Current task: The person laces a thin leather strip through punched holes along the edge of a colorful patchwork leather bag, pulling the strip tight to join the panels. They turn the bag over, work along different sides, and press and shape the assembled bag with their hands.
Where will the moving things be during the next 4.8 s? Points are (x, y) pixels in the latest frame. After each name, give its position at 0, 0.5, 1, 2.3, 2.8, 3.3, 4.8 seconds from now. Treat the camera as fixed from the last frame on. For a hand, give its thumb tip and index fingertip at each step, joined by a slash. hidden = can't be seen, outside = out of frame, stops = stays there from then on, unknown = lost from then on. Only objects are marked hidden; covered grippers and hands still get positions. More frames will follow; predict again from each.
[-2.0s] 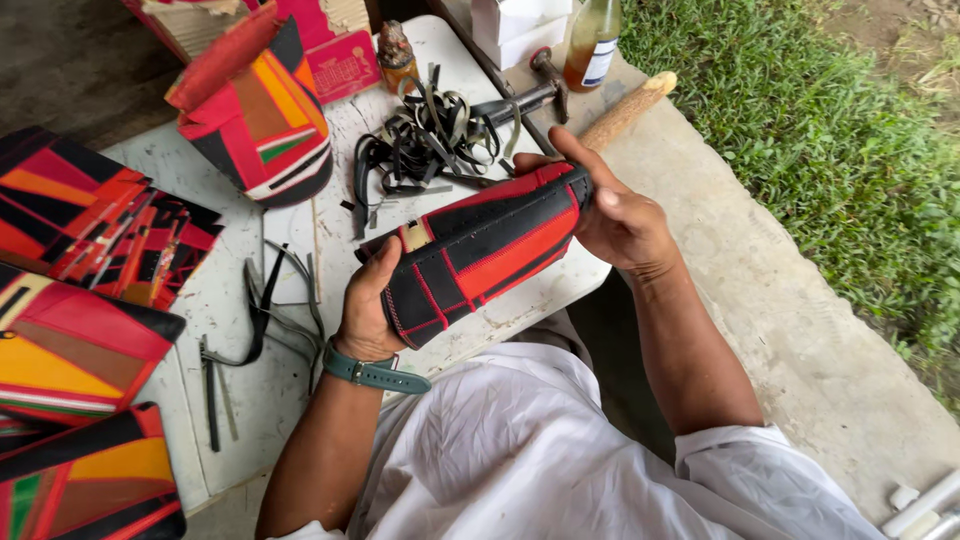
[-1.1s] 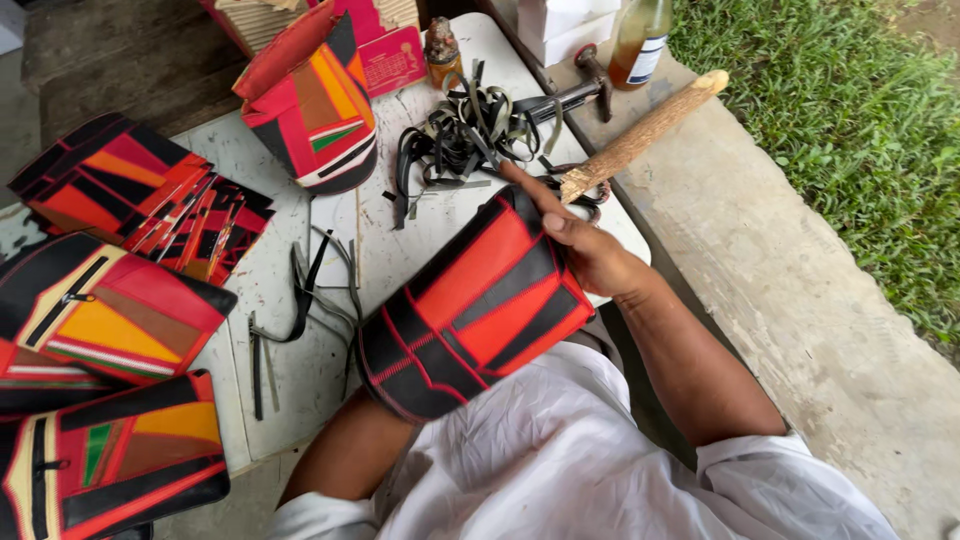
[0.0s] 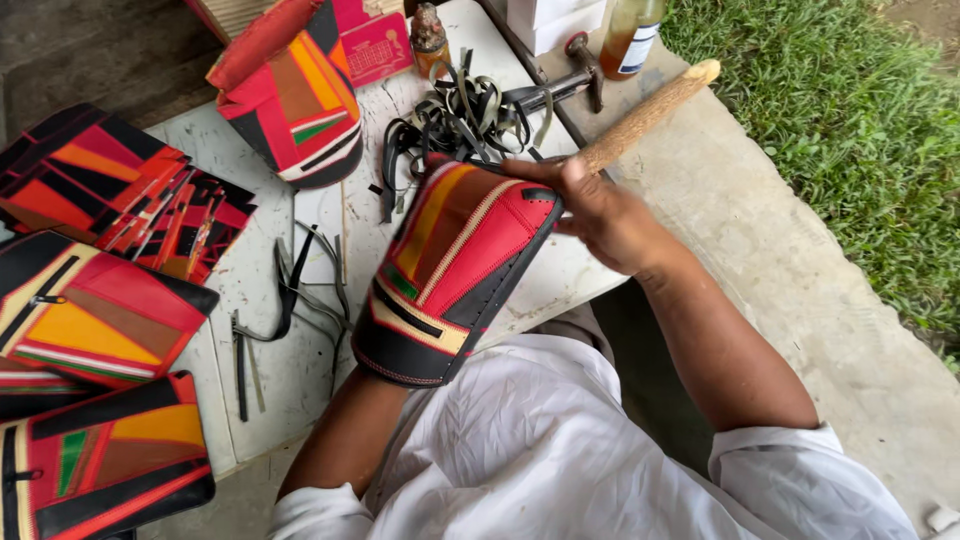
patchwork leather bag with laced seams: (458, 270) (450, 258) hidden (444, 264) (469, 224) (486, 182) (449, 260)
right hand: (581, 159)/(519, 162) (546, 213)/(520, 180) (551, 181)/(505, 145) (533, 198)/(506, 161) (545, 209)/(545, 155) (571, 218)/(593, 128) (539, 191)/(541, 196)

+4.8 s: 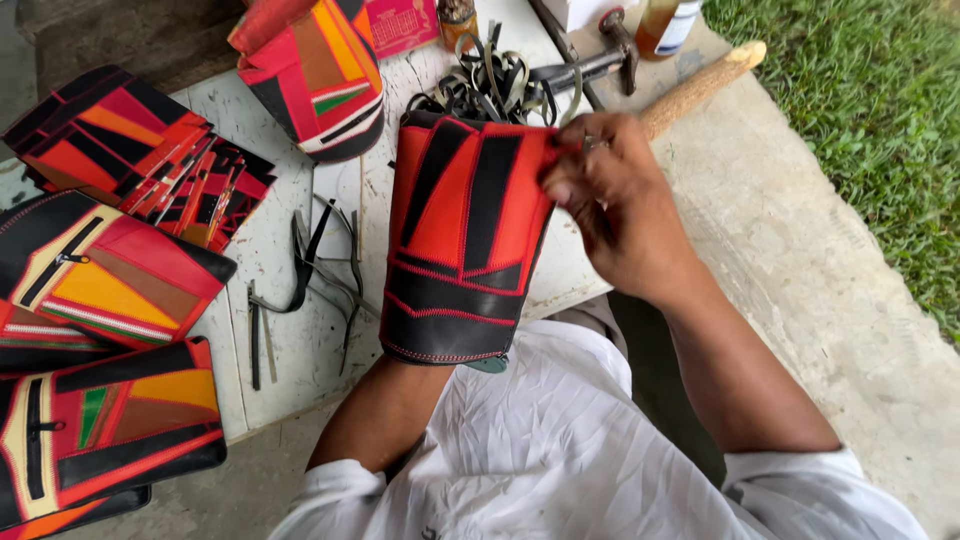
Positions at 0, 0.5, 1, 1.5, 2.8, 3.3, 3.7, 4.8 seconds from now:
patchwork leather bag with laced seams: (468, 240) (461, 227) (464, 251) (462, 263) (455, 261) (446, 262) stops
right hand: (567, 172)/(569, 177) (564, 220)/(562, 213) (566, 195)/(572, 194) (552, 183)/(561, 183) (540, 205)/(542, 195) (529, 229)/(528, 220) (529, 214)/(531, 209) (535, 196)/(532, 192)

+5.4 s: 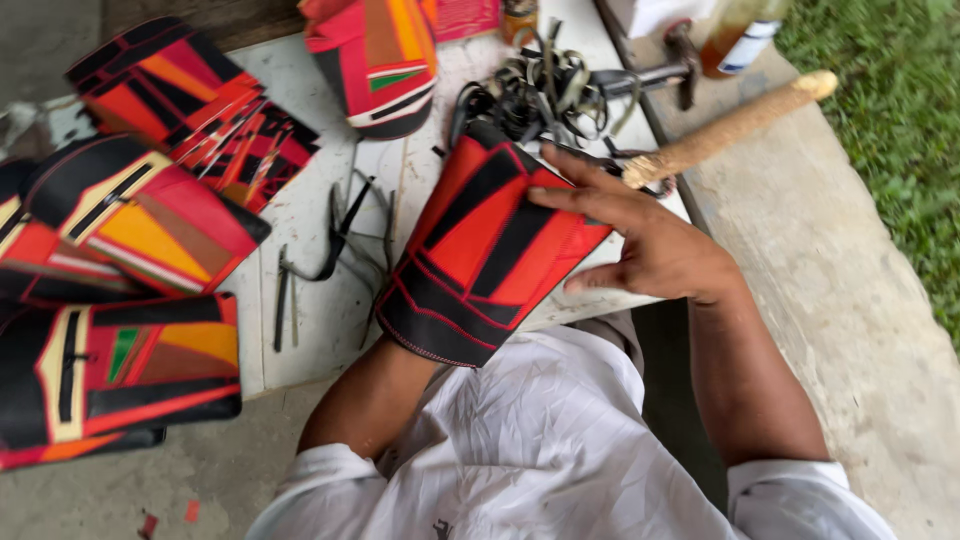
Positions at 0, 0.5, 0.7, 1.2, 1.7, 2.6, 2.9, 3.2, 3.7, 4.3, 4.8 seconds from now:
patchwork leather bag with laced seams: (487, 245) (454, 198) (429, 190) (489, 126) (486, 125) (204, 185) (241, 179) (253, 181) (238, 189) stops
small bunch of thin black leather strips: (333, 251) (333, 251) (333, 251) (364, 241) (401, 230) stops
left hand: (496, 216)/(531, 203) (350, 201)/(379, 190) (300, 224)/(297, 191) (349, 252)/(306, 232) (334, 237)/(303, 203) (166, 132)/(78, 113) (190, 137)/(74, 126) (203, 88)/(139, 58) outside outside outside
right hand: (566, 293)/(541, 189) (528, 180)/(526, 183) (517, 168)/(504, 186) (581, 133)/(553, 156) (578, 131)/(541, 157) (482, 209)/(467, 203) (491, 214)/(478, 206) (504, 193)/(491, 180) (547, 160)/(540, 146) (591, 191)/(586, 175) (595, 203)/(591, 191)

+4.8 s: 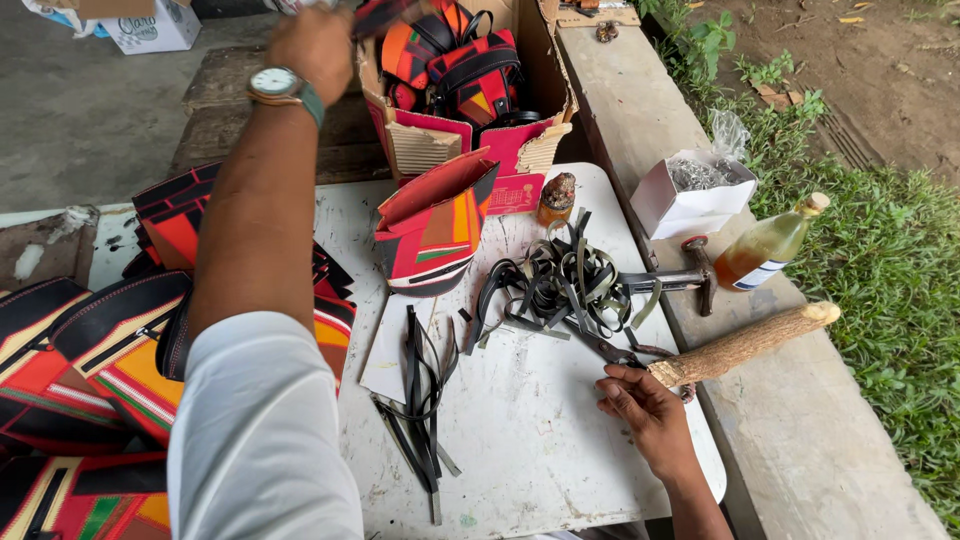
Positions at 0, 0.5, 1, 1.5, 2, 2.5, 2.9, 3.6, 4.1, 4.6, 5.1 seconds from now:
patchwork leather bag with open punched edges: (387, 13) (518, 200) (670, 419) (637, 402) (613, 405) (635, 382) (650, 417) (658, 450) (656, 412) (650, 427) (636, 444)
right hand: (613, 388)/(608, 371) (615, 387)/(618, 349) (728, 455)/(740, 416) (697, 439)/(707, 400) (657, 431)/(654, 391) (730, 420)/(714, 380) (699, 414)/(675, 372) (705, 439)/(687, 380) (709, 440)/(736, 383) (698, 445)/(735, 383) (676, 444)/(710, 364)

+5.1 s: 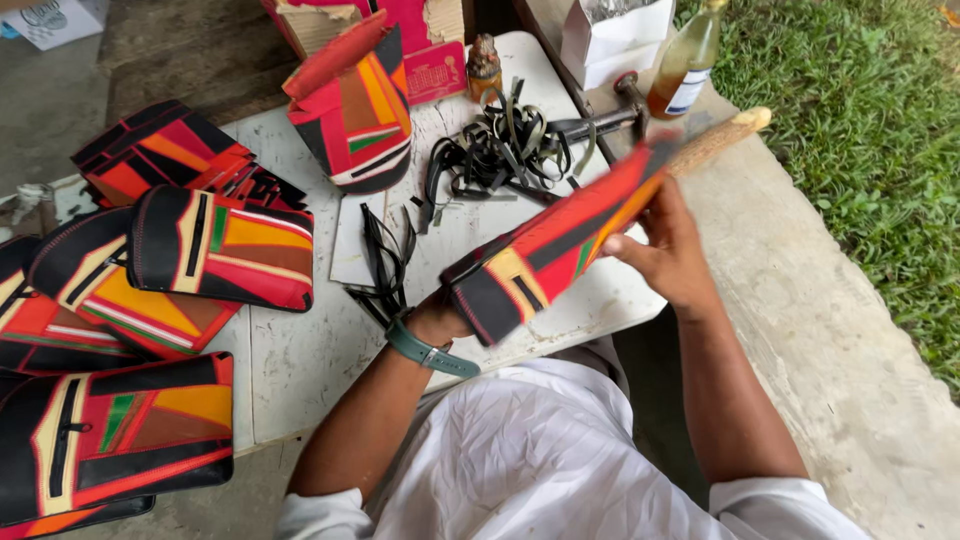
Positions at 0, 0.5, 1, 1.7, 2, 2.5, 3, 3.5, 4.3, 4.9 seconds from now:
patchwork leather bag with open punched edges: (558, 243) (503, 208) (521, 211) (481, 293) (493, 296) (495, 307) (492, 308) (481, 303) (496, 302) (509, 275)
left hand: (525, 277)/(553, 238) (531, 222)/(551, 178) (538, 205)/(557, 162) (520, 274)/(540, 235) (516, 299)/(540, 262) (533, 290)/(557, 252) (512, 294)/(535, 257) (537, 278)/(558, 240) (551, 274)/(573, 237) (515, 286)/(538, 252)
right hand: (606, 247)/(630, 170) (551, 263)/(592, 172) (568, 245)/(596, 149) (545, 343)/(581, 233) (612, 326)/(587, 229) (627, 258)/(591, 215) (597, 244)/(591, 219) (591, 254)/(605, 214) (593, 255)/(606, 236) (608, 287)/(602, 272)

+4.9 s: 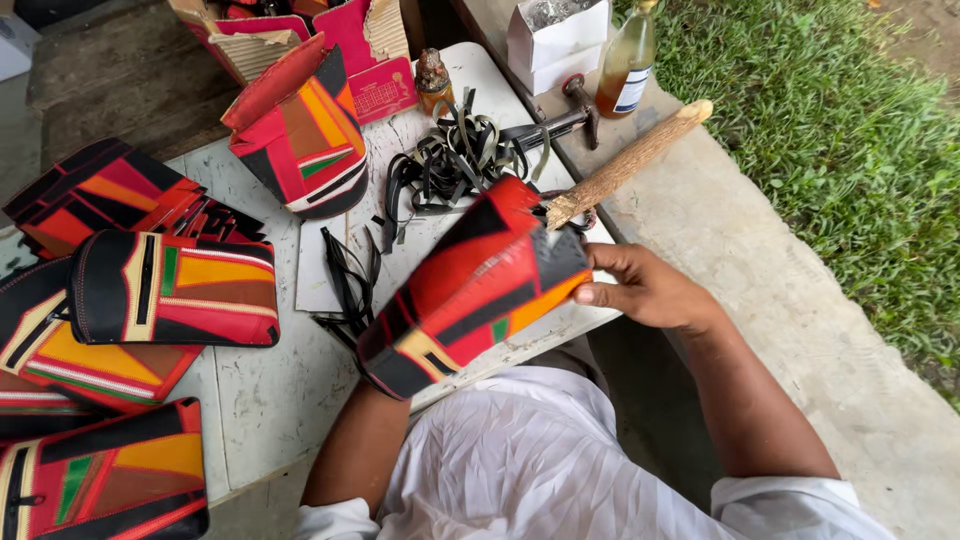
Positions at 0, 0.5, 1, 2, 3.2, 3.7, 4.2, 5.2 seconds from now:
patchwork leather bag with open punched edges: (474, 288) (528, 264) (561, 300) (535, 310) (546, 336) (545, 343) (556, 346) (547, 344)
left hand: (481, 299)/(501, 262) (490, 338)/(499, 306) (567, 260)/(586, 192) (548, 242)/(552, 236) (555, 269)/(557, 266) (556, 268)/(549, 269) (551, 279)/(540, 275) (539, 250)/(536, 255)
right hand: (573, 290)/(566, 276) (594, 220)/(584, 202) (611, 250)/(597, 213) (602, 232)/(593, 212) (586, 259)/(596, 214) (580, 264)/(592, 222) (577, 261)/(587, 220) (563, 258)/(573, 221)

